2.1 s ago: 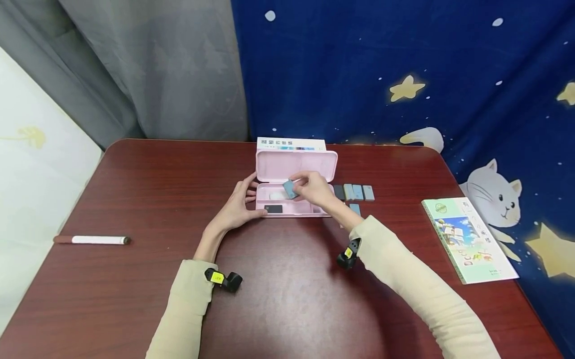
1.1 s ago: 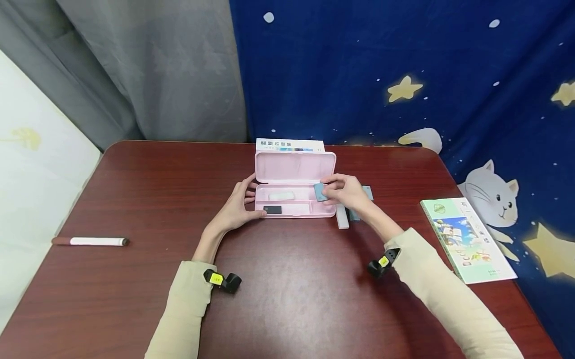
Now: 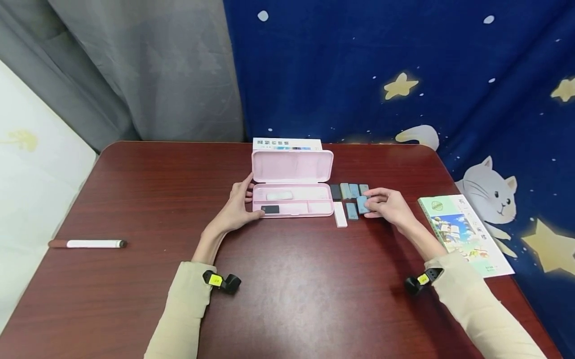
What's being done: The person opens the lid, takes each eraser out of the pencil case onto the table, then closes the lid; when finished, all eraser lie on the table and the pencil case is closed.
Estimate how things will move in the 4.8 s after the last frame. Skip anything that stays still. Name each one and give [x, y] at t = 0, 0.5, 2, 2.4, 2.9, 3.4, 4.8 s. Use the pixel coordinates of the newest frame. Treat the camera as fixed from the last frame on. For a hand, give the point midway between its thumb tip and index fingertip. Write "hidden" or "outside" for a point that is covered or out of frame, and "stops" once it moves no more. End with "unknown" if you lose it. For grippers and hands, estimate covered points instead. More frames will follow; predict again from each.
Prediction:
right hand: [359, 199] [362, 204] [364, 203] [361, 200] [330, 194] [298, 190] [269, 195]

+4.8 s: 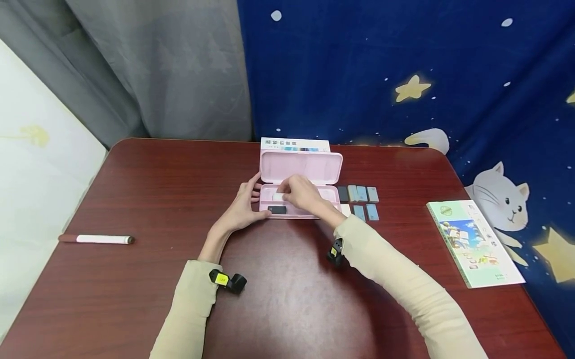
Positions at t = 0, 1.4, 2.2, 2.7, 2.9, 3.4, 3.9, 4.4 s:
white eraser: [280, 196] [295, 187] [318, 192] [341, 195] [353, 196] [384, 193] stops
right hand: [276, 195] [288, 179] [313, 183] [337, 186] [349, 187] [382, 185] stops

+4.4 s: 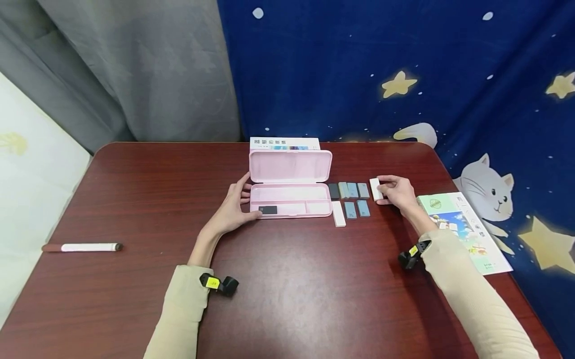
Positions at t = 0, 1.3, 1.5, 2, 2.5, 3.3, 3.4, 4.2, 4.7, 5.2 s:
right hand: [374, 182] [374, 182] [373, 182] [372, 183] [367, 183] [308, 188] [300, 189] [263, 202] [257, 207] [254, 207]

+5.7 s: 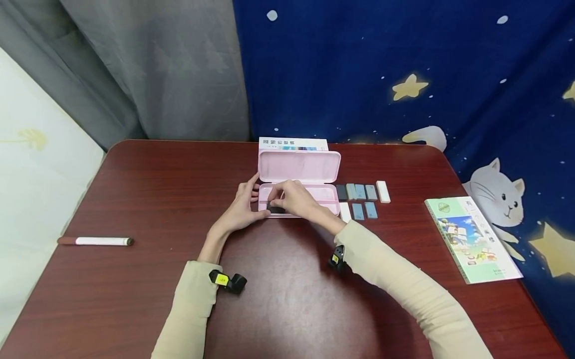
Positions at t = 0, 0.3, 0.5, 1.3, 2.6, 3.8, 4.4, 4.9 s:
black eraser: [277, 207] [280, 204] [282, 203] [290, 199] [357, 197] [384, 211] stops
right hand: [265, 203] [269, 197] [272, 196] [285, 192] [354, 190] [382, 206] [383, 206] [375, 197]

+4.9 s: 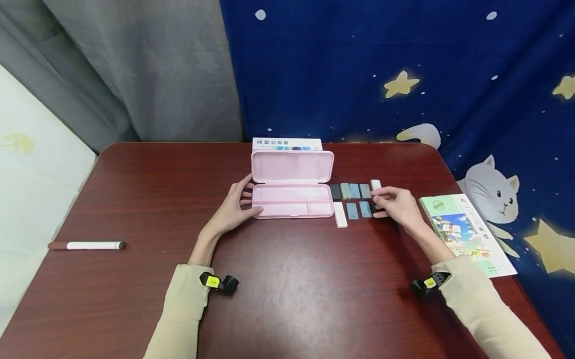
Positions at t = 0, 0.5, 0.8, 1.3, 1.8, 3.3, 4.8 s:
left hand: [251, 191] [244, 181] [247, 185] [247, 185] [244, 190] [263, 198] [279, 203]
right hand: [368, 196] [331, 180] [328, 180] [325, 180] [328, 182] [293, 204] [291, 203]

